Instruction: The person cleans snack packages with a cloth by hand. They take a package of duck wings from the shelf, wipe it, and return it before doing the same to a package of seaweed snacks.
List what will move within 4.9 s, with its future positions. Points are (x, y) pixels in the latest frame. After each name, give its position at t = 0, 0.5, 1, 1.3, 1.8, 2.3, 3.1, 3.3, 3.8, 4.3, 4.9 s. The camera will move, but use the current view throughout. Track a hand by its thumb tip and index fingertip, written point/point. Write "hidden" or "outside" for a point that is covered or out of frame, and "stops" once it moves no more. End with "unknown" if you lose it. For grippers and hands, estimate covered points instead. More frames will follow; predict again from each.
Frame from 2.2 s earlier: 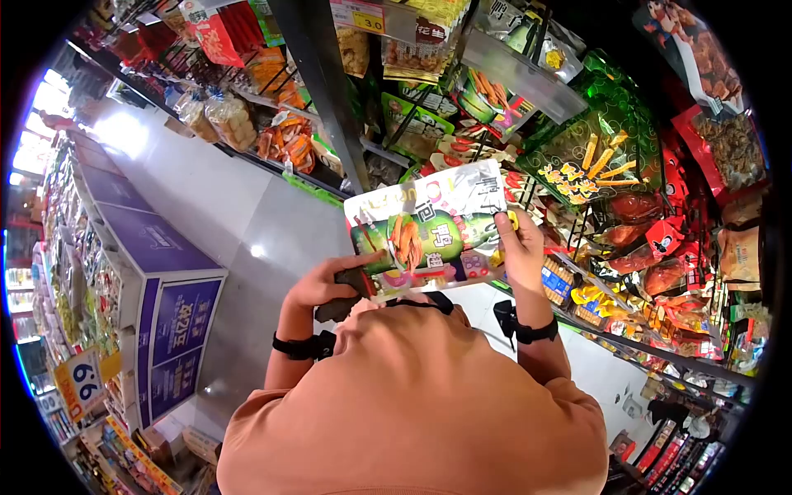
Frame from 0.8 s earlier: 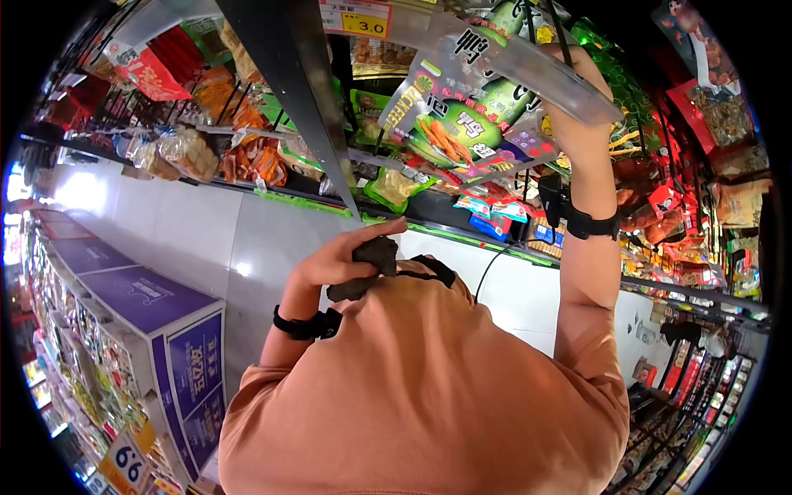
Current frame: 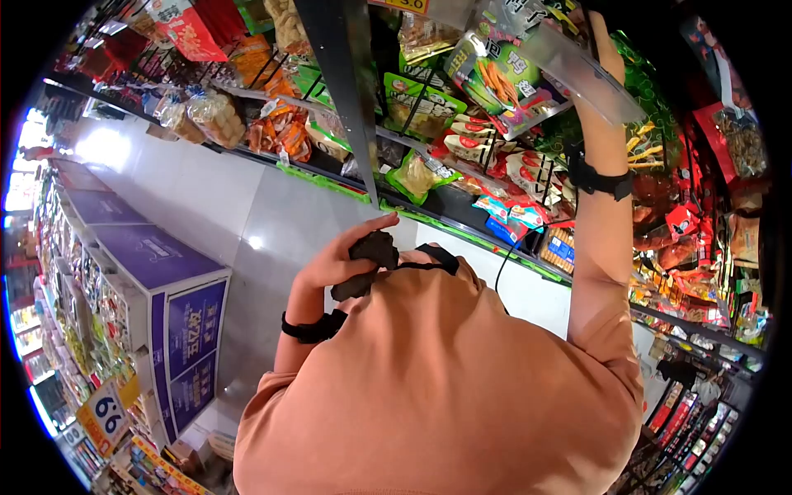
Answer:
dark gray cloth: (368, 260) (447, 233) (536, 331) (564, 347) (571, 361) (558, 340) (579, 333) (606, 349) (612, 332) (566, 359) (423, 316)
green seaweed snack bag: (643, 124) (643, 124) (643, 124) (643, 124) (631, 158) (642, 161) (659, 281) (649, 321) (616, 364) (573, 397) (368, 381)
left hand: (370, 264)/(394, 216) (451, 231)/(469, 200) (537, 293)/(558, 267) (569, 209)/(563, 172) (617, 155)/(578, 86) (596, 150)/(568, 104) (583, 258)/(585, 231) (581, 296)/(583, 272) (551, 365)/(575, 314) (507, 377)/(531, 315) (365, 353)/(397, 280)
right hand: (561, 38)/(575, 15) (449, 245)/(479, 205) (539, 329)/(552, 315) (565, 341)/(575, 329) (570, 355)/(583, 343) (556, 332)/(570, 320) (575, 330)/(598, 315) (608, 347)/(625, 335) (590, 349)/(612, 338) (540, 368)/(567, 363) (413, 326)/(427, 314)

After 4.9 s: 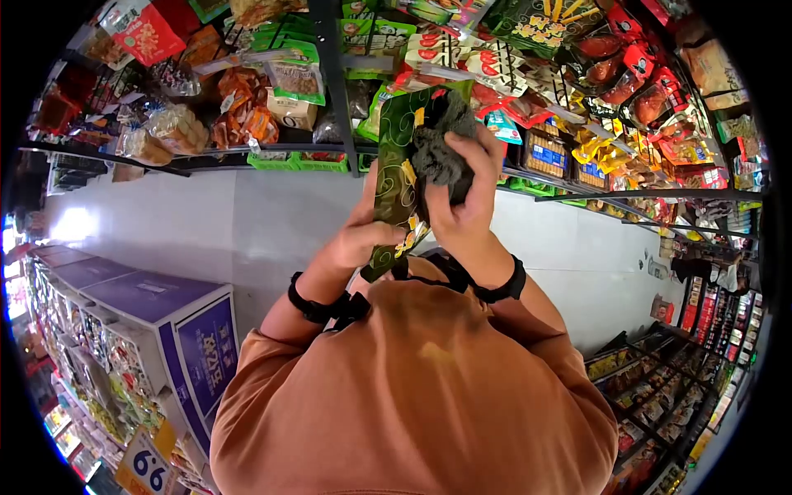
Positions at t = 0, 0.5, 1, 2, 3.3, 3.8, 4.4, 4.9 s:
dark gray cloth: (443, 151) (542, 143) (649, 205) (477, 195) (473, 256) (625, 228) (569, 193) (465, 134)
green seaweed snack bag: (415, 173) (499, 176) (632, 207) (469, 206) (478, 189) (613, 211) (538, 152) (419, 86)
left hand: (394, 231)/(402, 154) (497, 227)/(482, 154) (638, 220)/(625, 190) (443, 193)/(462, 167) (407, 178)/(437, 153) (597, 220)/(590, 191) (490, 151)/(523, 119) (418, 106)/(458, 97)
right hand: (435, 176)/(447, 137) (528, 162)/(552, 129) (634, 216)/(658, 203) (482, 205)/(478, 201) (481, 265)/(471, 274) (617, 238)/(626, 232) (557, 207)/(565, 206) (466, 162)/(465, 137)

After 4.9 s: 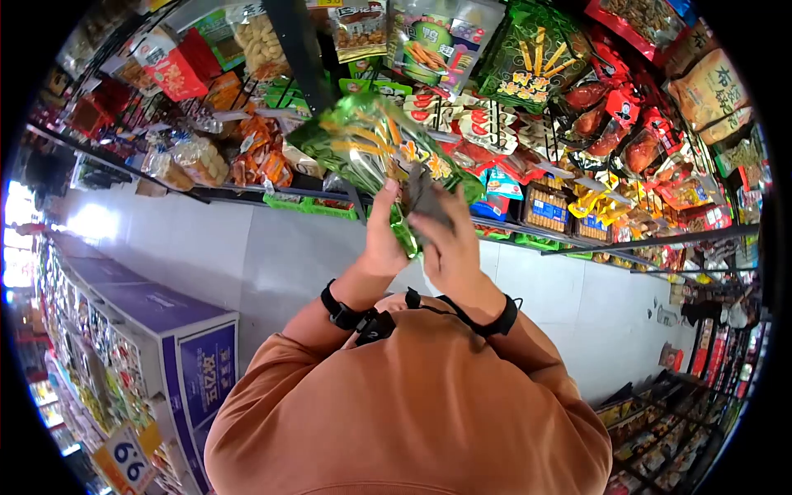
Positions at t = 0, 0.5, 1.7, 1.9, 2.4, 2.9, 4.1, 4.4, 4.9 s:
dark gray cloth: (424, 202) (515, 230) (551, 161) (531, 135) (452, 135) (554, 145) (489, 203) (508, 135) (517, 159)
green seaweed snack bag: (384, 158) (451, 169) (549, 209) (528, 187) (444, 166) (585, 208) (483, 180) (523, 173) (501, 141)
left hand: (382, 177)/(424, 166) (423, 217)/(431, 196) (509, 160)/(533, 149) (476, 147)/(503, 133) (419, 146)/(446, 129) (566, 280)/(581, 166) (416, 177)/(453, 151) (474, 156)/(476, 125) (433, 131)/(485, 119)
right hand: (428, 226)/(420, 206) (503, 218)/(510, 183) (548, 181)/(545, 157) (530, 156)/(527, 124) (450, 159)/(435, 139) (552, 157)/(561, 141) (494, 220)/(487, 204) (510, 165)/(506, 133) (510, 182)/(503, 162)

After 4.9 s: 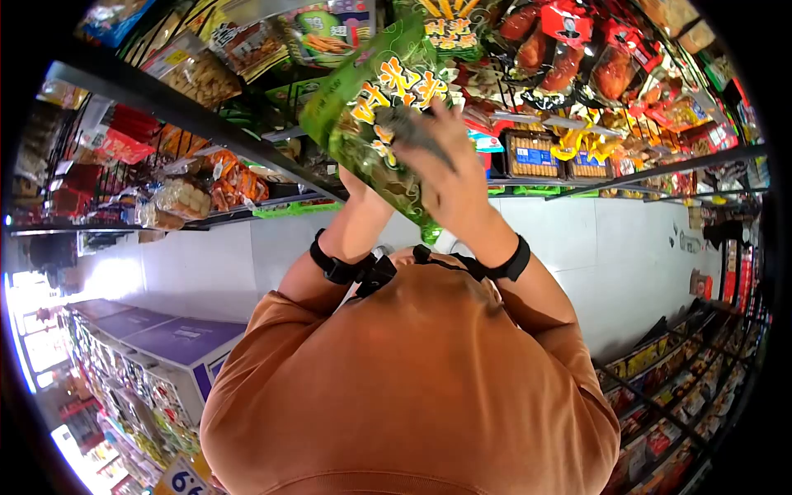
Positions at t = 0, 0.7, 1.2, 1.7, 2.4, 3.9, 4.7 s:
dark gray cloth: (418, 134) (492, 133) (459, 185) (430, 212) (503, 204) (588, 224) (393, 154)
green seaweed snack bag: (381, 124) (425, 117) (409, 162) (359, 171) (330, 97) (309, 109) (309, 109)
green seaweed snack bag: (450, 22) (450, 22) (450, 22) (450, 22) (450, 22) (487, 74) (404, 108)
left hand: (330, 130)/(382, 95) (409, 127)/(414, 83) (396, 175)/(423, 134) (327, 154)/(346, 131) (333, 121)/(348, 75) (467, 73)/(434, 60) (353, 170)/(405, 127)
right hand: (422, 161)/(395, 145) (503, 163)/(491, 133) (481, 198)/(466, 192) (443, 220)/(421, 224) (507, 214)/(497, 198) (594, 230)/(587, 214) (406, 180)/(378, 172)

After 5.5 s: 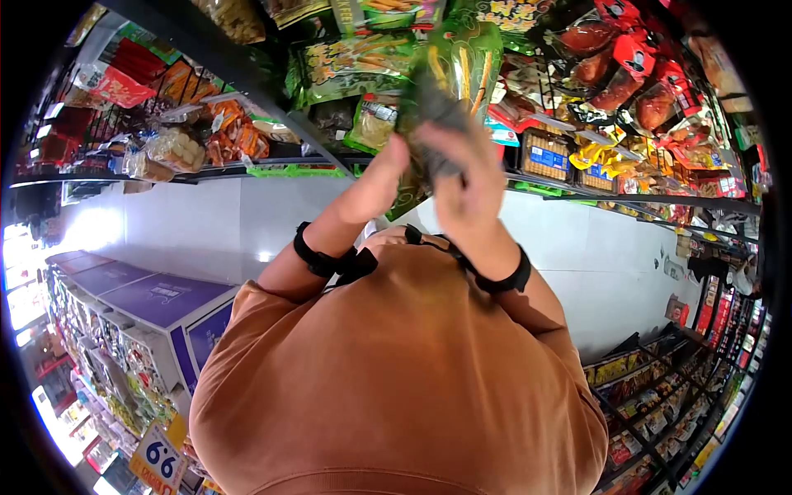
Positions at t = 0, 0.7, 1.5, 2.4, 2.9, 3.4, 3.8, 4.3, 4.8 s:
dark gray cloth: (439, 124) (477, 102) (405, 92) (398, 194) (537, 280) (554, 343) (578, 337) (540, 330) (506, 180)
green seaweed snack bag: (455, 99) (409, 97) (301, 118) (336, 134) (492, 200) (544, 244) (608, 273) (520, 248) (407, 184)
left hand: (397, 132)/(437, 110) (347, 138)/(414, 92) (277, 174)/(271, 108) (251, 129)/(317, 91) (443, 208)/(522, 180) (533, 251)/(568, 233) (593, 337)/(602, 277) (497, 240)/(477, 168) (379, 199)/(384, 147)
right hand: (442, 156)/(420, 132) (484, 138)/(461, 104) (410, 99)/(392, 69) (389, 210)/(375, 205) (533, 295)/(531, 279) (555, 344)/(558, 345) (580, 335)/(598, 295) (542, 292)/(545, 254) (514, 163)/(539, 131)

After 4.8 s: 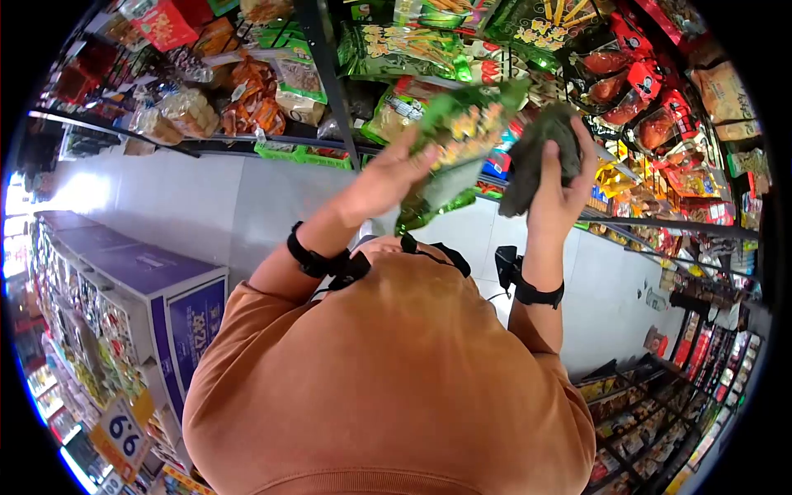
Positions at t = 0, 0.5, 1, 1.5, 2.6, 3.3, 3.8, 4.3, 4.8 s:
dark gray cloth: (542, 155) (451, 116) (560, 126) (601, 197) (625, 246) (580, 191) (561, 116) (479, 172) (499, 207)
green seaweed snack bag: (455, 148) (476, 119) (512, 170) (574, 202) (619, 246) (559, 158) (522, 140) (437, 92) (505, 112)
left hand: (444, 145)/(441, 112) (419, 106)/(465, 107) (476, 152)/(481, 157) (568, 184)/(572, 181) (618, 291)/(622, 201) (530, 141)/(544, 132) (475, 105)/(526, 95) (373, 83)/(412, 60) (491, 159)/(502, 105)
right hand: (550, 141)/(571, 119) (453, 141)/(439, 102) (565, 141)/(570, 109) (589, 208)/(607, 184) (617, 244)/(640, 220) (578, 213)/(583, 196) (567, 159)/(565, 125) (495, 194)/(469, 185) (503, 137)/(500, 117)

